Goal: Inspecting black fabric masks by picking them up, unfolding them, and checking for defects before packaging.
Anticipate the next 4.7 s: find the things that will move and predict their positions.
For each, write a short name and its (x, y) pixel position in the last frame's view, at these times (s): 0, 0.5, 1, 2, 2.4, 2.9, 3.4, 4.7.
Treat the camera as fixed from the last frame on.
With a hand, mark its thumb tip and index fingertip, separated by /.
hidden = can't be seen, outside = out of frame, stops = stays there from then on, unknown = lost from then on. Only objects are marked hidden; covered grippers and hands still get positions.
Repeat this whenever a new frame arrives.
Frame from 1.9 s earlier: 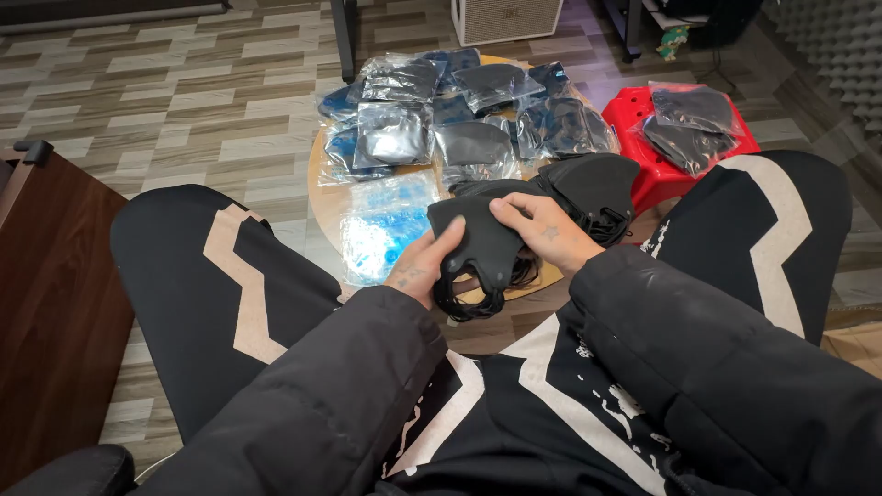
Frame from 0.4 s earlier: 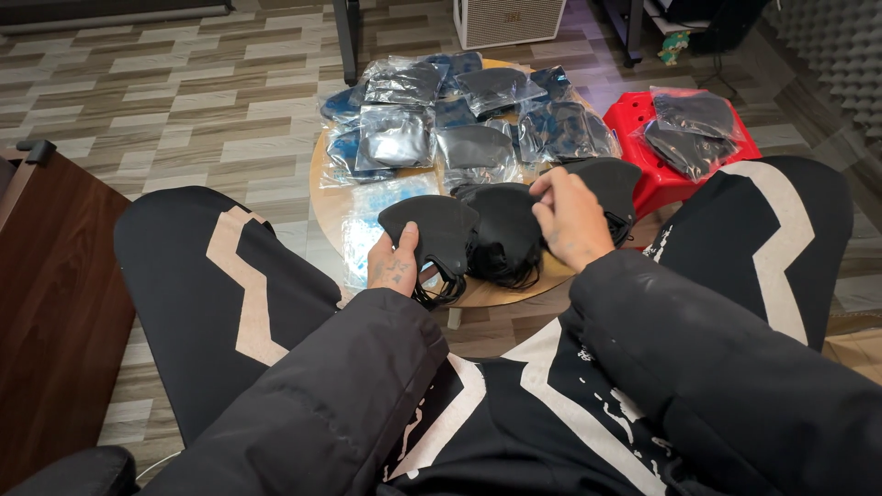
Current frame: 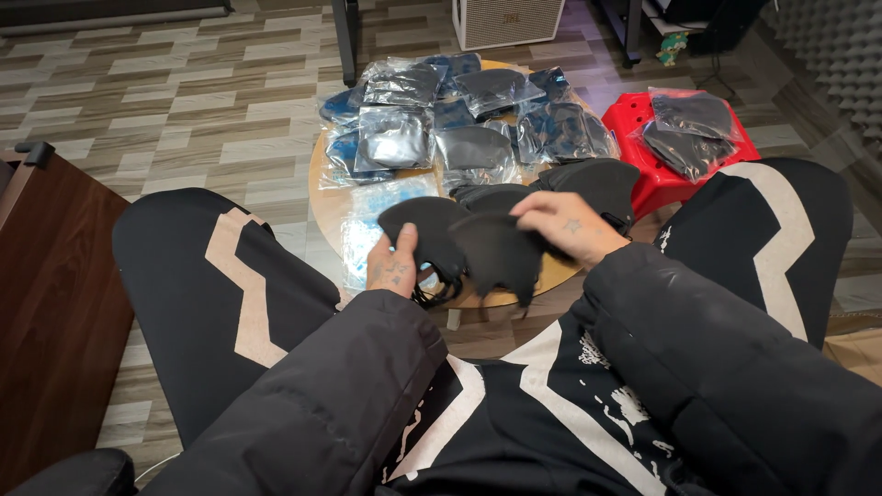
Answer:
stack of black fabric masks: (425, 234) (461, 261) (477, 254) (451, 248) (442, 245) (444, 246) (436, 242) (475, 248)
black fabric mask: (498, 252) (477, 250) hidden hidden hidden hidden hidden hidden
black fabric mask: hidden hidden hidden hidden (498, 215) (498, 215) (534, 216) (476, 245)
left hand: (409, 225)/(391, 229) (456, 229)/(447, 227) (451, 219)/(451, 228) (431, 231)/(420, 238) (441, 219)/(412, 228) (423, 233)/(405, 235) (421, 224)/(404, 228) (435, 209)/(442, 219)
right hand: (517, 220)/(509, 213) (500, 231)/(503, 227) (497, 221)/(494, 234) (495, 215)/(498, 221) (510, 243)/(513, 233) (531, 219)/(533, 203) (561, 187)/(555, 186) (494, 212)/(489, 230)

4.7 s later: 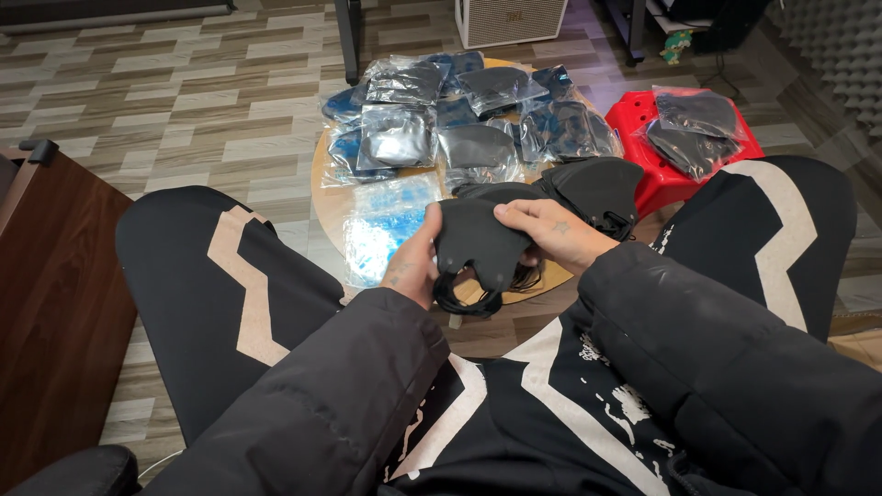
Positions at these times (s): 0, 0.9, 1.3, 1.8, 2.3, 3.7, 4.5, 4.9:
stack of black fabric masks: (478, 245) (487, 260) (495, 232) (509, 212) stops
clear plastic bag: (390, 231) (390, 231) (390, 231) (390, 231) (390, 231) (390, 231) (407, 227) (408, 227)
left hand: (438, 206)/(445, 216) (465, 235)/(462, 234) (462, 223)/(453, 222) (431, 243)/(399, 235) (397, 244)/(375, 240) (377, 249)/(347, 244) (360, 246)/(355, 242) (387, 231)/(367, 223)
right hand: (497, 209)/(492, 228) (489, 215)/(487, 223) (486, 211)/(494, 210) (512, 199)/(517, 200) stops

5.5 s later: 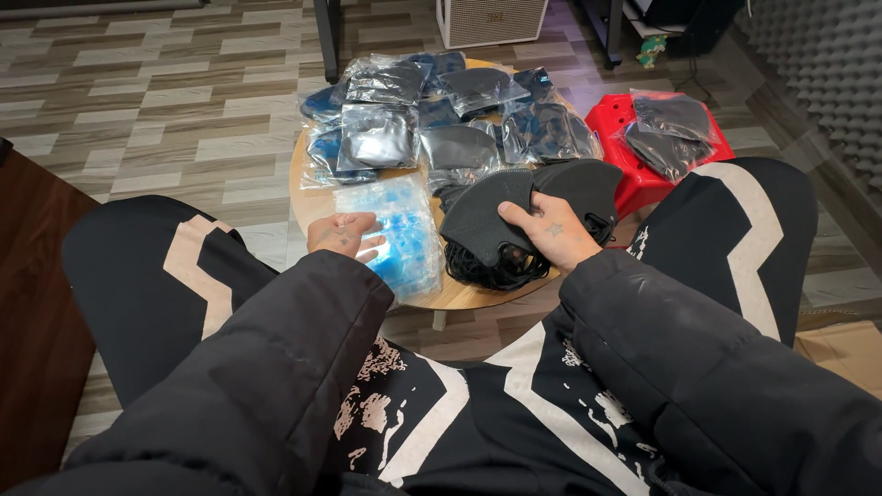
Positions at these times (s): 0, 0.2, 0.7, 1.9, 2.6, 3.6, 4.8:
stack of black fabric masks: (491, 218) (491, 218) (489, 219) (466, 147) (450, 233) (456, 203) (462, 148)
clear plastic bag: (387, 237) (387, 235) (388, 231) (424, 189) (454, 222) (457, 203) (461, 145)
left hand: (367, 218)/(365, 215) (379, 217)/(378, 214) (388, 206)/(372, 207) (432, 185)/(418, 169) (460, 199)/(449, 167) (427, 180)/(415, 178) (425, 171)/(424, 169)
right hand: (495, 204)/(498, 206) (495, 204)/(497, 206) (494, 204)/(495, 202) (462, 139)/(442, 133) (457, 209)/(445, 207) (449, 189)/(450, 185) (502, 170)/(503, 180)

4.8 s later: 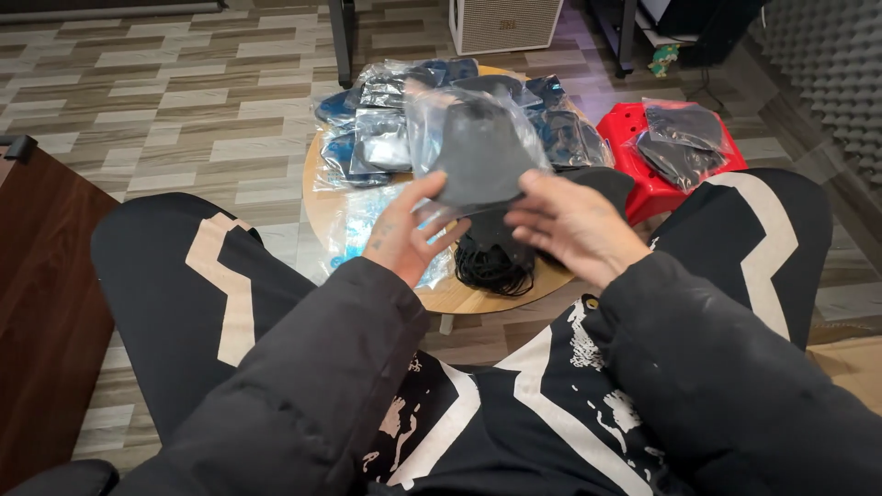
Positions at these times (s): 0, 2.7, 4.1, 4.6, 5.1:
left hand: (444, 176)/(442, 175) (410, 265)/(392, 242) (409, 248)/(386, 229) (415, 258)/(394, 236) (397, 285)/(388, 272)
right hand: (521, 177)/(520, 187) (837, 442)/(831, 404) unknown

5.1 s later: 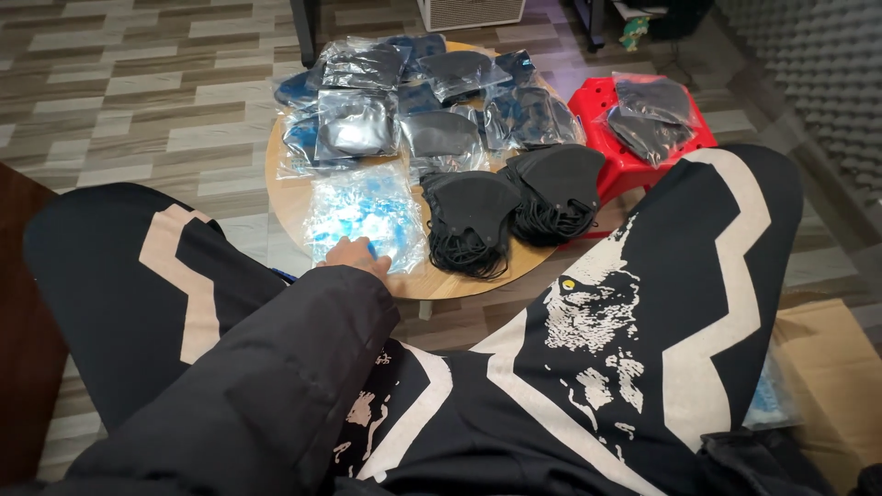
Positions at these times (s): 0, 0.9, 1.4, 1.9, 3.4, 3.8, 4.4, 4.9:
small bunch of black fabric masks: (471, 207) (471, 207) (495, 187) (456, 228) (414, 242) (413, 242) (403, 222) (433, 240)
black fabric mask: hidden hidden hidden hidden (477, 207) (477, 207) (477, 239) (451, 236)
left hand: (379, 276)/(370, 263) (401, 244)/(383, 224) (405, 232)/(394, 219) (434, 195)/(426, 195) (396, 228)/(381, 228) (397, 229)/(384, 228) (385, 206)/(375, 213) (418, 183)/(427, 202)

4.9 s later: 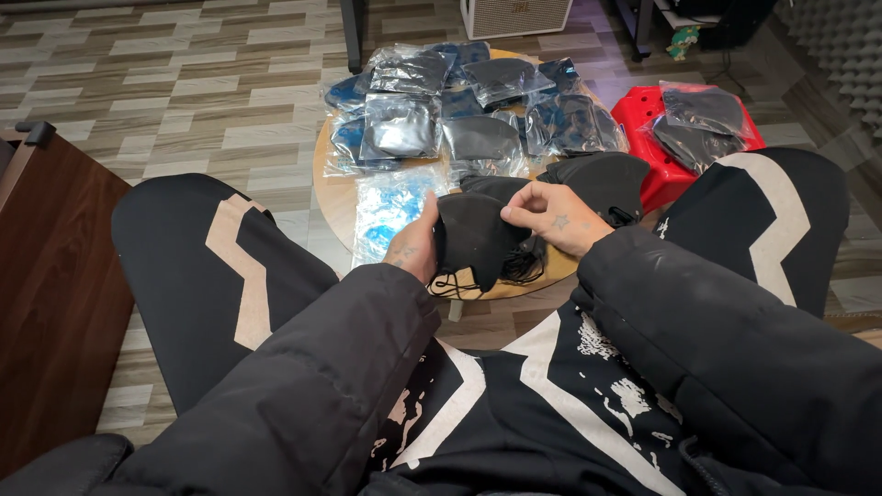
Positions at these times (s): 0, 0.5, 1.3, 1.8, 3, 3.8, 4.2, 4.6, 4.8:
small bunch of black fabric masks: (463, 240) (484, 232) (440, 238) (434, 238) (447, 237) (475, 242) (482, 238) (478, 239) (451, 242)
black fabric mask: hidden hidden (500, 206) (500, 206) (476, 240) (479, 242) hidden hidden hidden
left hand: (456, 181)/(460, 202) (436, 188)/(448, 181) (427, 217)/(420, 229) (416, 222)/(400, 230) (437, 211)/(426, 222) (464, 193)/(454, 214) (436, 187)/(448, 184) (474, 189)/(471, 206) (442, 219)/(427, 231)
right hand: (504, 214)/(508, 209) (504, 205)/(499, 213) (507, 214)/(504, 216) (523, 242)/(520, 228) (507, 223)/(502, 211) (497, 211)/(494, 217) (499, 207)/(491, 222) (492, 206)/(487, 220) (504, 216)/(501, 222)

